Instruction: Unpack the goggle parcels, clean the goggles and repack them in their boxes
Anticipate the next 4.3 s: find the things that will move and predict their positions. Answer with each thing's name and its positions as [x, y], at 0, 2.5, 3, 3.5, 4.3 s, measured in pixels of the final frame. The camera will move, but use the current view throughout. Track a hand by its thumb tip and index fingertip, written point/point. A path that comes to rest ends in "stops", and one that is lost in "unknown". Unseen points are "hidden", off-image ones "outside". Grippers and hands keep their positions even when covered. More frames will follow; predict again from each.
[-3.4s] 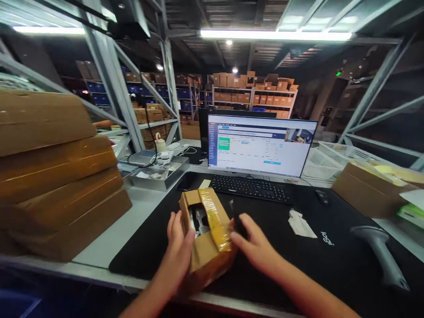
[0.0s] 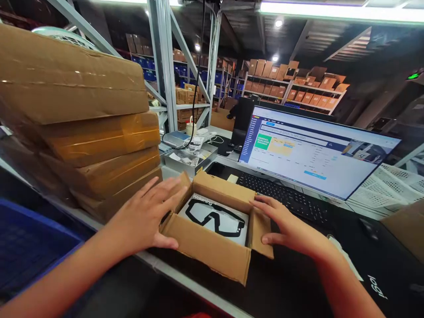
brown cardboard shipping box: [215, 225] hidden [169, 190] [144, 204] [172, 180]
goggle box sleeve with goggle picture: [214, 219] [241, 221] [241, 221] [243, 219] [286, 222]
right hand: [263, 238]/[251, 204] [267, 241]/[263, 206] [266, 233]/[261, 213] [267, 239]/[268, 196] [298, 262]/[288, 215]

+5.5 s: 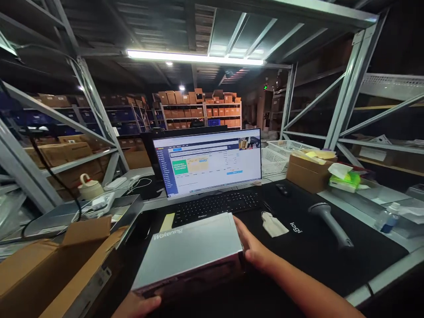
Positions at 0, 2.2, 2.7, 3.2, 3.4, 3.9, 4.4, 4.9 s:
goggle box sleeve with goggle picture: [191, 256] [181, 264] [166, 257] [153, 260] [150, 268] [134, 274] [135, 258] [124, 263]
silver inner box tray: hidden hidden hidden [236, 235] [236, 234] [235, 236] [217, 295] [223, 315]
left hand: [157, 291]/[165, 256] [153, 297]/[149, 240] [123, 283]/[127, 236] [160, 279]/[141, 258] [153, 283]/[133, 258] [146, 261]/[151, 226] [126, 270]/[149, 223] outside

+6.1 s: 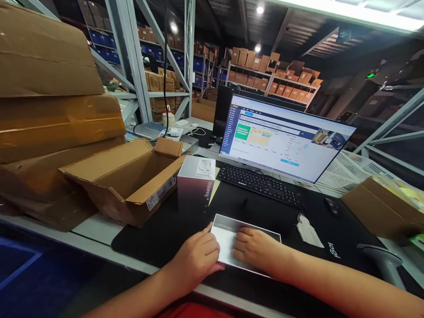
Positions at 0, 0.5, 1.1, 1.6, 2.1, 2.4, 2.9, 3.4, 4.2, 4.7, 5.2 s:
goggle box sleeve with goggle picture: [197, 184] [197, 184] [197, 184] [197, 184] [197, 184] [197, 184] [213, 186] [227, 195] [214, 178] [204, 179] [202, 175]
silver inner box tray: [238, 243] [246, 247] [244, 256] [237, 239] [264, 198] stops
black zippered goggle case: [260, 214] [260, 214] [260, 214] [291, 199] [317, 200] [319, 200] [309, 202] [310, 201] [306, 203] [306, 203] [277, 235]
left hand: [227, 265]/[214, 267] [225, 261]/[216, 265] [218, 268]/[216, 276] [220, 255]/[217, 261] [251, 207]/[249, 208] [241, 200]/[245, 184] [206, 193]/[212, 157] [234, 204]/[230, 166] [210, 170]/[238, 153] [207, 180]/[226, 147] [270, 248]/[265, 208]
right hand: [239, 257]/[240, 257] [258, 227]/[260, 231] [285, 234]/[273, 214] [298, 218]/[293, 198] [335, 211]/[301, 201] [334, 211]/[307, 200] [325, 210]/[311, 208] [323, 212]/[309, 209] [319, 213]/[305, 208] [321, 213]/[307, 210] [291, 234]/[269, 231]

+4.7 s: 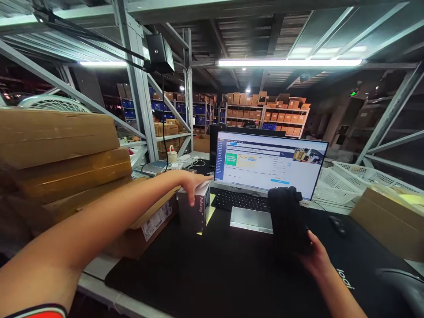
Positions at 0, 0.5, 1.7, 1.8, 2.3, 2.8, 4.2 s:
black zippered goggle case: [289, 220] [255, 254] [234, 265] [249, 279] [235, 241] [234, 246] [227, 230]
left hand: [193, 205]/[213, 174] [240, 264]/[250, 229] [216, 285]/[225, 244] [225, 313]/[233, 245] [232, 263]/[227, 222] [227, 267]/[230, 222] unknown
right hand: [307, 230]/[296, 229] [272, 253]/[255, 254] [263, 244]/[260, 243] [263, 232]/[261, 233] [251, 232]/[244, 211] [242, 220]/[238, 225] [236, 293]/[233, 303]

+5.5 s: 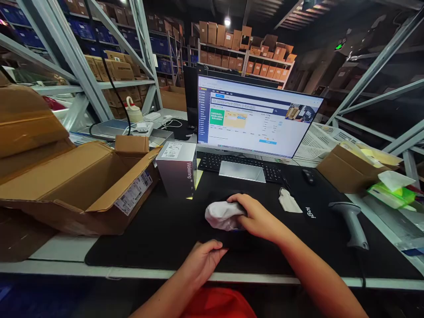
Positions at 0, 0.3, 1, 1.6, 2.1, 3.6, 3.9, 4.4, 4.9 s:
black zippered goggle case: [222, 231] [225, 222] [232, 202] [230, 222] [231, 221] [225, 215] [226, 209] [233, 211] [237, 204]
goggles in grey cloth pouch: [224, 216] [267, 175] [269, 203] [272, 203] [272, 203] [272, 203] [272, 203] [265, 202] [264, 183]
clear eyeglass lens insert: hidden hidden hidden [245, 215] [229, 205] [228, 214] hidden hidden hidden
right hand: [243, 218]/[228, 202] [266, 176]/[266, 162] [276, 188]/[271, 184] [246, 212]/[238, 201] [235, 209]/[226, 202] [234, 214]/[226, 213] [229, 232]/[227, 212] [279, 213]/[282, 213] [286, 178]/[271, 170]

